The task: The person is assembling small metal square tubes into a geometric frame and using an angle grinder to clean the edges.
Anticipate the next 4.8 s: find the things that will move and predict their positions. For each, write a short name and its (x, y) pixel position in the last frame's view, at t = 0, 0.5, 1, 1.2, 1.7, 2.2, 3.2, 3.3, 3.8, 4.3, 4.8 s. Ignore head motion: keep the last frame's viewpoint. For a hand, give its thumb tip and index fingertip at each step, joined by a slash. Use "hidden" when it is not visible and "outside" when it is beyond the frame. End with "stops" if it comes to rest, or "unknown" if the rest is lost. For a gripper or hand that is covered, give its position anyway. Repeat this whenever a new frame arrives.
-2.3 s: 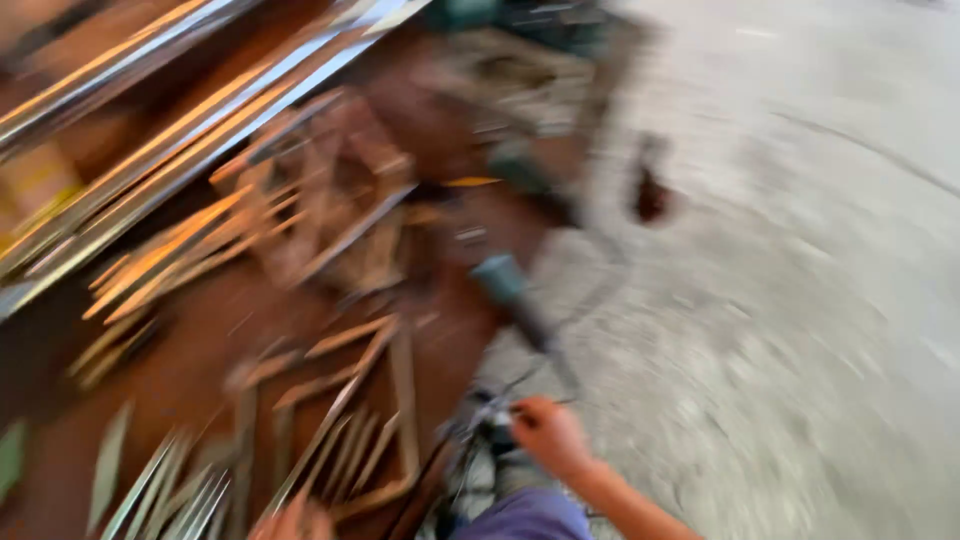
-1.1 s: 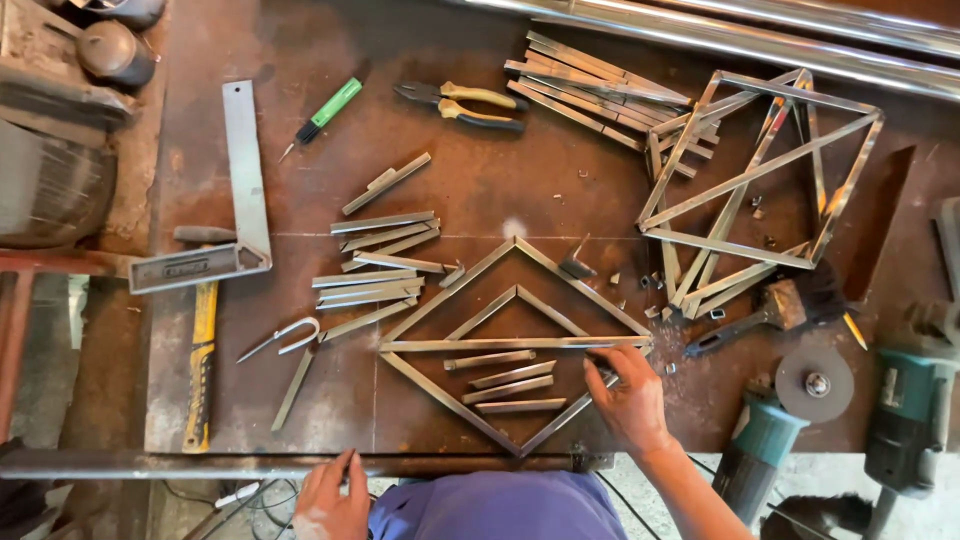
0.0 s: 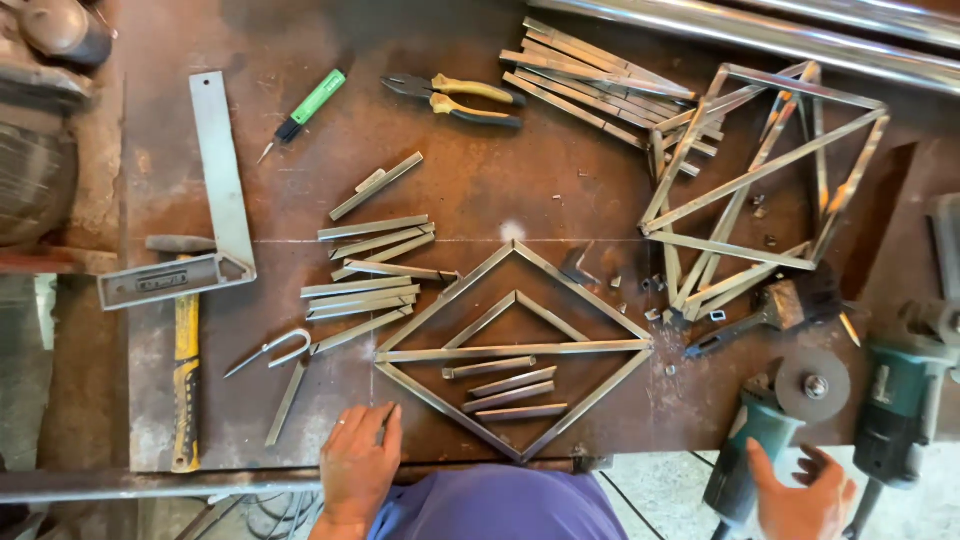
left hand: (396, 413)/(394, 408) (456, 463)/(449, 459) (462, 495)/(450, 485) (461, 493)/(451, 483) (467, 495)/(456, 483) (464, 493)/(456, 484) (484, 467)/(478, 452) (491, 443)/(483, 428) (560, 344)/(571, 331) stops
right hand: (752, 444)/(797, 452) (729, 441)/(756, 455) (726, 439)/(754, 455) (726, 441)/(756, 456) (727, 441)/(760, 455) (727, 444)/(758, 455) (728, 446)/(760, 457) (728, 446)/(759, 456) (719, 438)/(758, 448) stops

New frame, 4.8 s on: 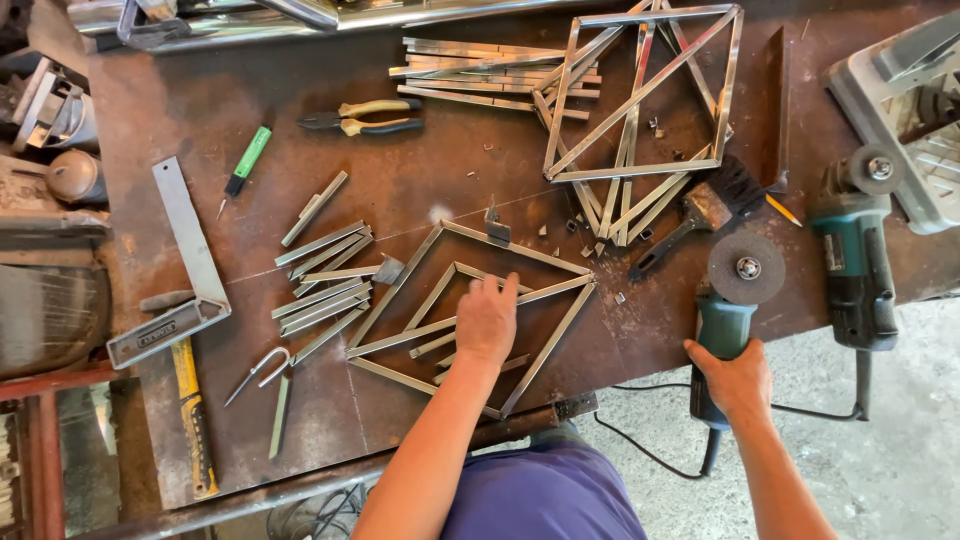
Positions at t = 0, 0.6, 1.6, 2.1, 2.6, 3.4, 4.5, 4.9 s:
left hand: (503, 294)/(513, 276) (518, 304)/(478, 270) (510, 307)/(475, 272) (511, 308)/(475, 273) (509, 308)/(475, 272) (509, 307)/(475, 272) (512, 301)/(509, 295) (501, 307)/(500, 299)

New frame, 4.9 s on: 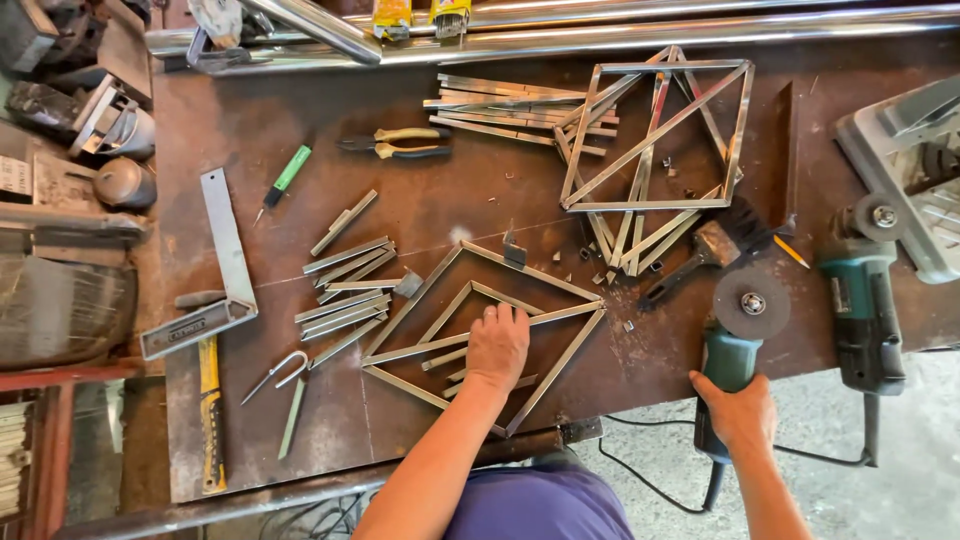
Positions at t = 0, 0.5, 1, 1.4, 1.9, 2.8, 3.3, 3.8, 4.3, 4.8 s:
short mitered metal tube: (446, 314) (446, 314) (442, 307) (442, 306) (456, 305) (446, 317) (453, 312) (462, 347) stops
short mitered metal tube: (507, 299) (510, 295) (446, 314) (446, 308) (470, 299) (511, 292) (511, 292) (511, 292) (502, 295) (503, 297)
left hand: (513, 323)/(514, 315) (537, 298)/(527, 298) (457, 309)/(451, 305) (452, 305)/(452, 306) (474, 302)/(474, 303) (501, 292)/(498, 275) (480, 322)/(465, 292) (473, 342)/(472, 321) (505, 311)/(505, 303) (507, 315)/(511, 293)

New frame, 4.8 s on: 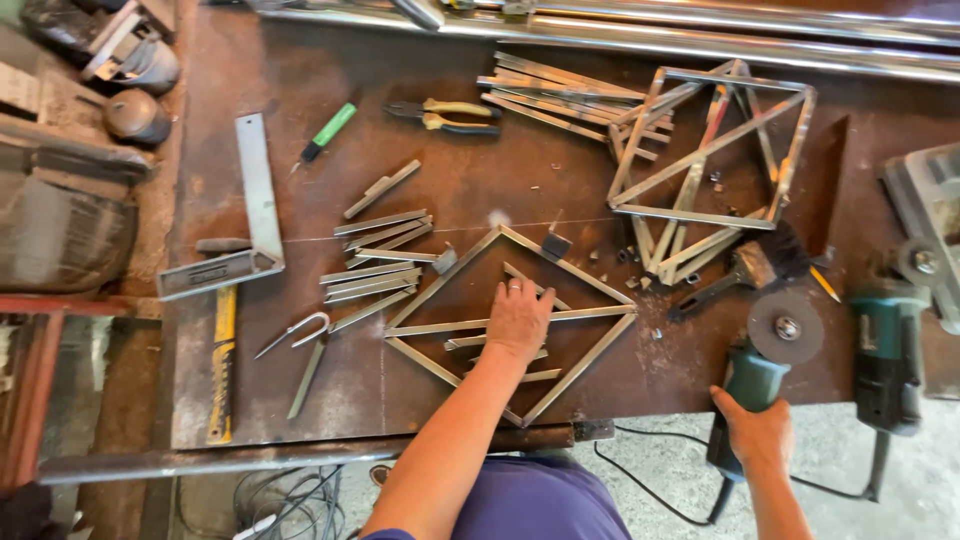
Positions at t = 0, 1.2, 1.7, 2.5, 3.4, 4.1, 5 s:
teal angle grinder with disc: (756, 376) (761, 375) (761, 374) (787, 377) (781, 449) (806, 465) (782, 468)
short mitered metal tube: (370, 310) (434, 350) (507, 402) (623, 383) (625, 388) (670, 382) (656, 384)
left hand: (540, 307)/(546, 286) (413, 371)/(416, 352) (498, 403)/(498, 401) (641, 404)/(638, 400) (627, 412)/(621, 413) (676, 395)/(682, 381) (678, 397)/(666, 379)
right hand: (717, 393)/(755, 414) (718, 391)/(751, 399) (714, 391)/(760, 401) (773, 388)/(752, 398) (736, 465)/(754, 462) (788, 508)/(819, 476) (772, 504)/(797, 471)

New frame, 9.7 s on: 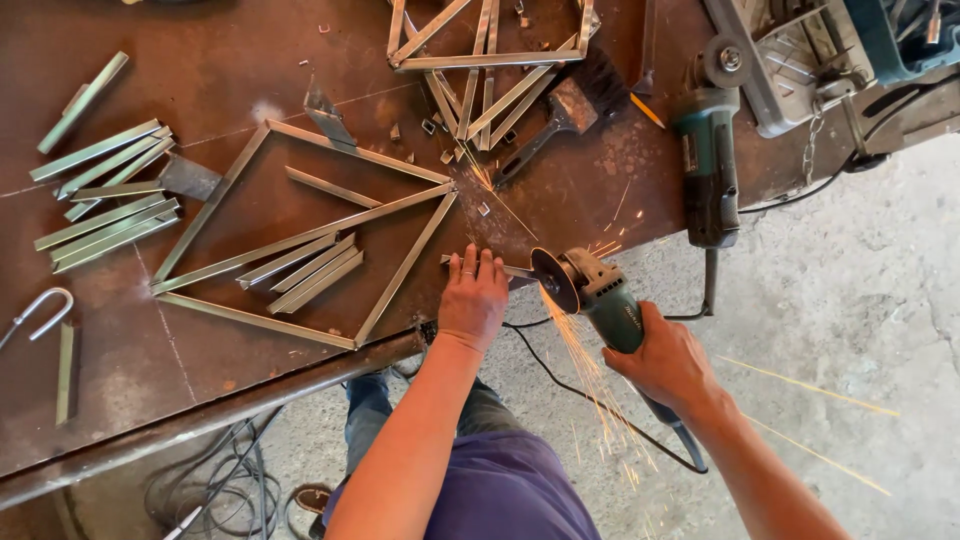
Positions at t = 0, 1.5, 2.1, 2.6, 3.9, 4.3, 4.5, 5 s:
teal angle grinder with disc: (612, 316) (607, 313) (628, 342) (622, 341) stops
short mitered metal tube: (489, 267) (487, 268) (497, 285) stops
left hand: (505, 267)/(497, 258) (496, 269)/(499, 261) (504, 288)/(507, 277) (505, 286)/(507, 276) stops
right hand: (601, 351)/(632, 317) (599, 350)/(628, 317) (611, 376)/(639, 342) (609, 375)/(637, 341) (605, 375)/(637, 348) (604, 377)/(638, 355) stops

